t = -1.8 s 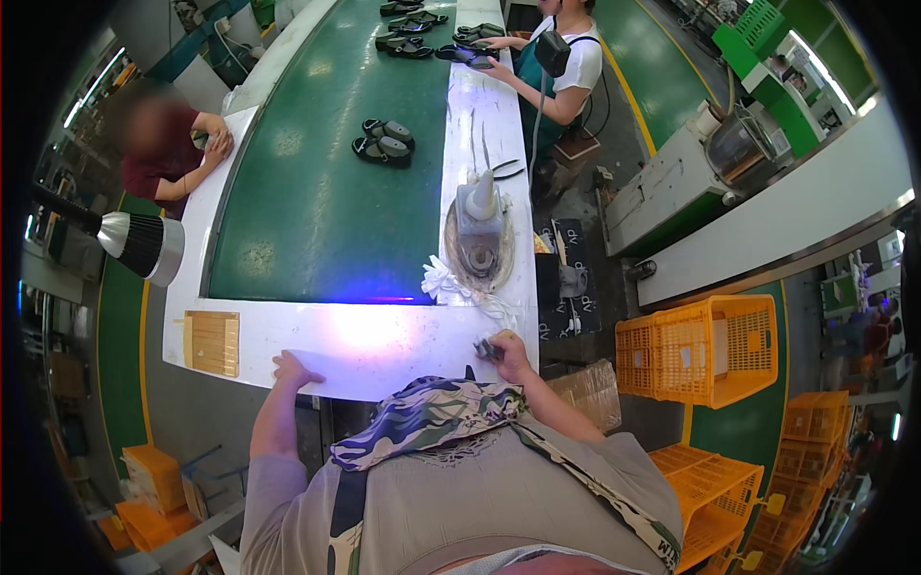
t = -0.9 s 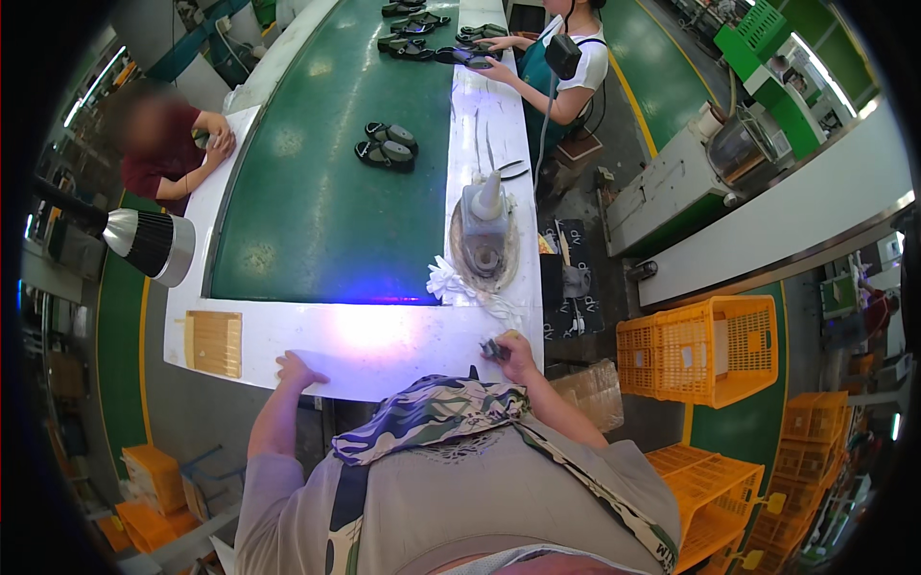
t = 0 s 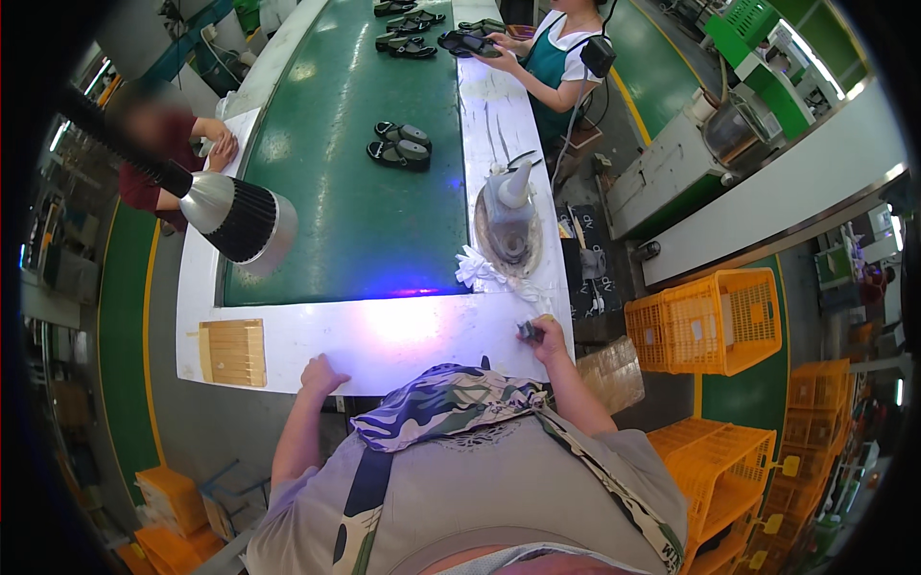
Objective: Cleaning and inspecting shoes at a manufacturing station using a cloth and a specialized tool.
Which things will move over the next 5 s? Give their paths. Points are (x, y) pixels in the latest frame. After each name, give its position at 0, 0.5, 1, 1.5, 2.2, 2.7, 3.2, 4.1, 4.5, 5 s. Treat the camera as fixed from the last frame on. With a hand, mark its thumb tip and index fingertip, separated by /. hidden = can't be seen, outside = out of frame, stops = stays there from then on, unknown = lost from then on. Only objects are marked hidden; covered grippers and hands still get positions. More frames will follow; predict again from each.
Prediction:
small brush wrapped with white cloth: (530, 332) (531, 332) (532, 333) (532, 332) (533, 332) (533, 332) (532, 332) (535, 333) (550, 323) (546, 318)
glossy black shoe on green last: (399, 155) (399, 155) (399, 155) (399, 155) (399, 155) (399, 155) (399, 155) (399, 155) (401, 169) (394, 187)
left hand: (348, 382)/(319, 358) (365, 350)/(360, 358) (362, 346)/(361, 357) (362, 346)/(362, 357) (363, 347)/(362, 357) (363, 346)/(362, 357) (364, 345)/(361, 356) (393, 222)/(391, 232) (417, 170)/(399, 183) (400, 210)/(391, 208)
right hand: (536, 321)/(538, 324) (538, 324)/(540, 325) (539, 324)/(541, 326) (540, 324)/(540, 325) (540, 324)/(541, 325) (541, 323)/(542, 325) (541, 324)/(544, 327) (542, 326)/(547, 326) (558, 316)/(562, 316) (558, 309)/(560, 311)

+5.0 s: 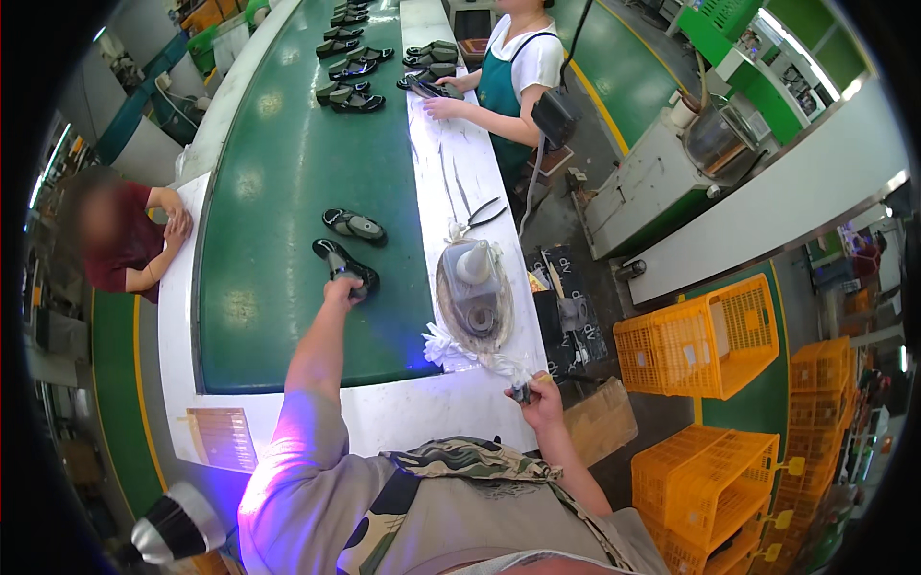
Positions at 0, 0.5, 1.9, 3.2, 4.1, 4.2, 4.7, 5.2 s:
small brush wrapped with white cloth: (522, 392) (520, 389) (483, 314) (360, 341) (345, 372) (343, 372) (346, 341) (348, 346)
glossy black shoe on green last: (345, 267) (323, 331) (355, 431) (325, 476) (321, 433) (322, 426) (328, 445) (328, 481)
left hand: (360, 280)/(351, 276) (342, 353)/(341, 326) (353, 428)/(353, 397) (330, 408)/(318, 400) (328, 389)/(309, 371) (326, 391)/(312, 367) (344, 442)/(342, 404) (344, 456)/(353, 418)
right hand: (534, 382)/(537, 383) (534, 382)/(535, 385) (491, 314)/(488, 312) (361, 348)/(374, 330) (349, 379)/(357, 361) (349, 378)/(356, 361) (349, 349)/(359, 335) (353, 353)/(365, 341)

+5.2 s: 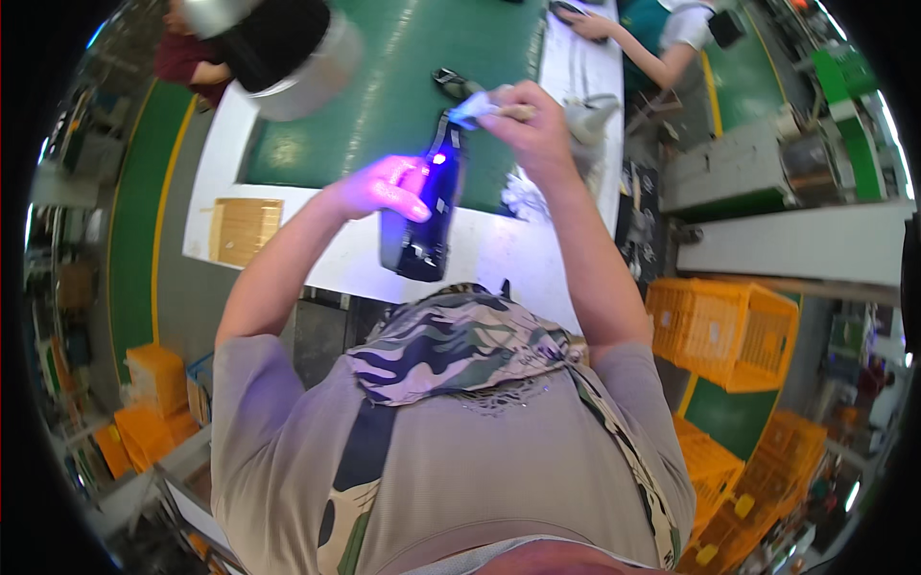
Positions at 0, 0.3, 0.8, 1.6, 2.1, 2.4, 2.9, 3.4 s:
small brush wrapped with white cloth: (485, 109) (485, 129) (480, 171) (557, 225) (562, 226) (551, 211) (501, 218) (428, 239)
glossy black shoe on green last: (429, 201) (433, 192) (437, 194) (480, 224) (483, 229) (463, 234) (265, 339) outside
left hand: (427, 217)/(449, 187) (428, 188)/(455, 176) (431, 165)/(454, 172) (468, 197)/(503, 205) (466, 209)/(509, 208) (433, 223)/(478, 212) (266, 358)/(250, 316) outside
right hand: (487, 118)/(505, 112) (484, 139)/(501, 130) (482, 182)/(499, 171) (555, 234)/(576, 224) (562, 232)/(584, 225) (554, 219)/(573, 205) (507, 218)/(513, 208) (430, 231)/(437, 218)

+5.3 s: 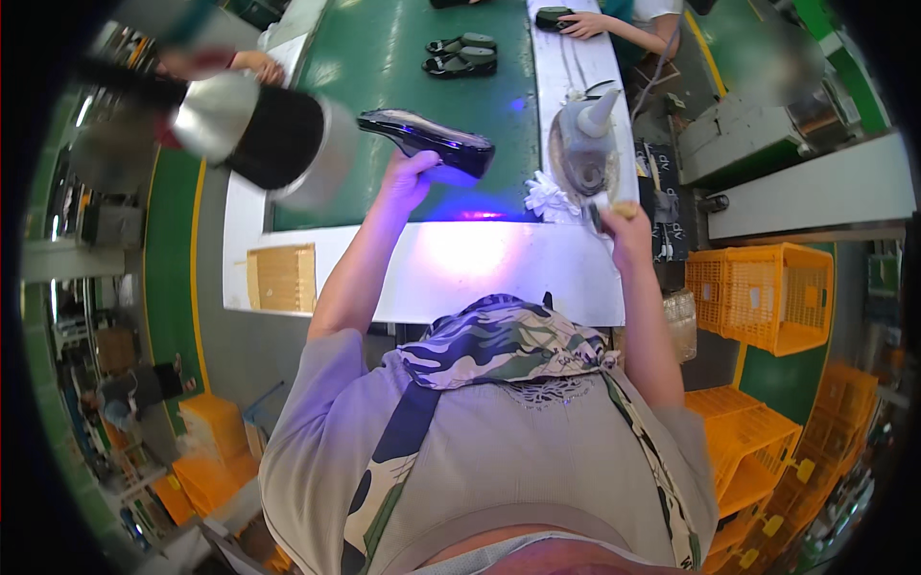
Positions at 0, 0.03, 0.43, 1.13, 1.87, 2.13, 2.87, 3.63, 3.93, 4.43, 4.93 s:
small brush wrapped with white cloth: (599, 216) (595, 202) (459, 142) (475, 160) (489, 127) (477, 137) (473, 203) (501, 225) (500, 226) (482, 230) (462, 246)
glossy black shoe on green last: (429, 144) (428, 148) (408, 246) (443, 213) (457, 219) (446, 234) (438, 228) (459, 249) (450, 258) (369, 353) outside
left hand: (429, 154)/(436, 131) (434, 167)/(431, 137) (406, 221)/(394, 200) (433, 193)/(427, 169) (453, 259)/(459, 208) (449, 251)/(459, 214) (419, 203)/(446, 198) (434, 237)/(469, 224) (427, 248)/(459, 234) (352, 357)/(351, 314) outside
right hand: (603, 217)/(612, 214) (596, 203)/(606, 200) (463, 146)/(477, 133) (476, 165)/(488, 153) (496, 136)/(507, 122) (481, 147)/(495, 135) (479, 211)/(495, 197) (507, 232)/(523, 215) (506, 235)/(521, 219) (489, 237)/(497, 222) (462, 244)/(468, 231)

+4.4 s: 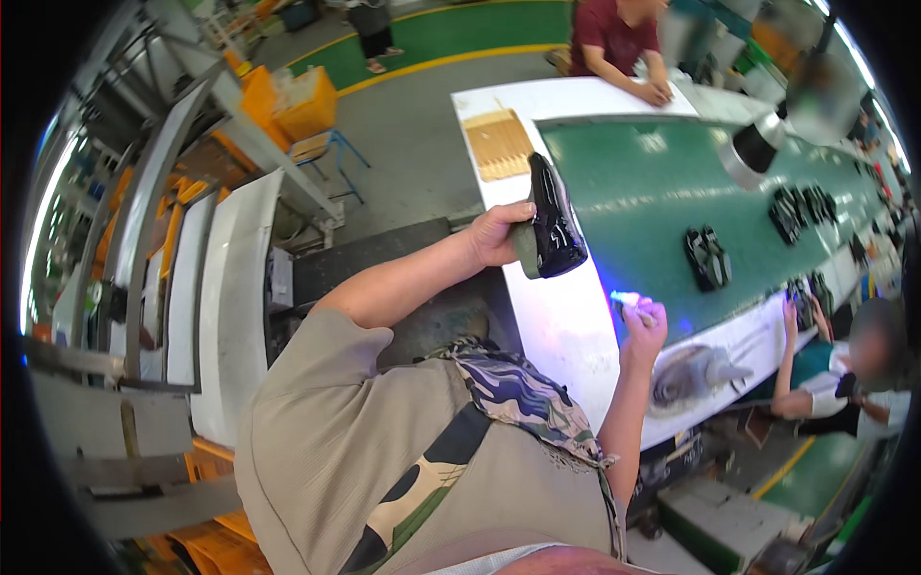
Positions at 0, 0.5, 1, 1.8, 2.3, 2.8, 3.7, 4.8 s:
small brush wrapped with white cloth: (630, 302) (595, 295) (590, 304) (633, 399) (615, 432) (644, 412) (701, 268) (690, 254)
glossy black shoe on green last: (548, 218) (213, 70) (115, 219) hidden hidden hidden hidden hidden
glossy black shoe on green last: (698, 262) (698, 262) (698, 262) (698, 262) (706, 260) (694, 258) (678, 230) (662, 239)
left hand: (532, 205)/(560, 202) (207, 54)/(202, 53) (117, 194)/(114, 193) (648, 238)/(626, 237) (704, 262)/(686, 267) (666, 267)/(671, 269) (646, 252)/(667, 230) (622, 257)/(648, 243)
right hand: (626, 310)/(640, 312) (597, 294)/(610, 296) (594, 302)/(603, 302) (636, 398)/(640, 409) (617, 433)/(618, 442) (647, 413)/(649, 424) (700, 272)/(711, 277) (686, 259)/(696, 264)

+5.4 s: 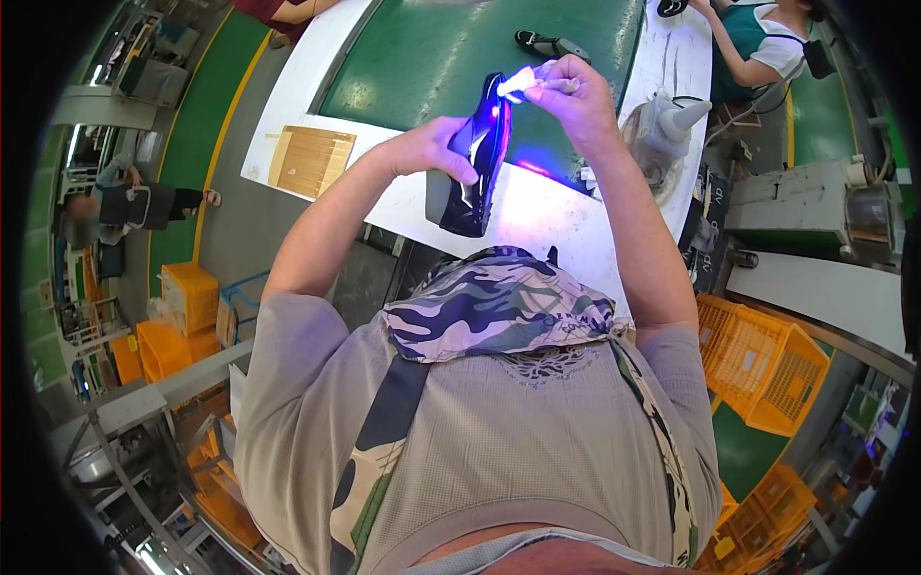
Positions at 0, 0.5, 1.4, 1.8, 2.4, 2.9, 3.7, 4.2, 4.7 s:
small brush wrapped with white cloth: (527, 82) (510, 124) (542, 169) (553, 181) (567, 191) (581, 201) (506, 199) (447, 211) (440, 233)
glossy black shoe on green last: (473, 161) (463, 148) (492, 197) (494, 207) (508, 218) (515, 232) (314, 309) (258, 471) (338, 535)
left hand: (471, 182)/(492, 147) (465, 126)/(478, 128) (476, 169)/(511, 178) (484, 183)/(522, 182) (498, 196)/(539, 190) (510, 209)/(550, 199) (298, 309)/(309, 280) (250, 466)/(255, 465) (331, 524)/(333, 526)
right hand: (529, 93)/(544, 84) (511, 130)/(529, 124) (545, 178)/(561, 163) (557, 188)/(575, 175) (570, 198)/(587, 183) (584, 210)/(605, 198) (509, 200)/(516, 185) (450, 207)/(452, 194) (437, 225)/(440, 213)

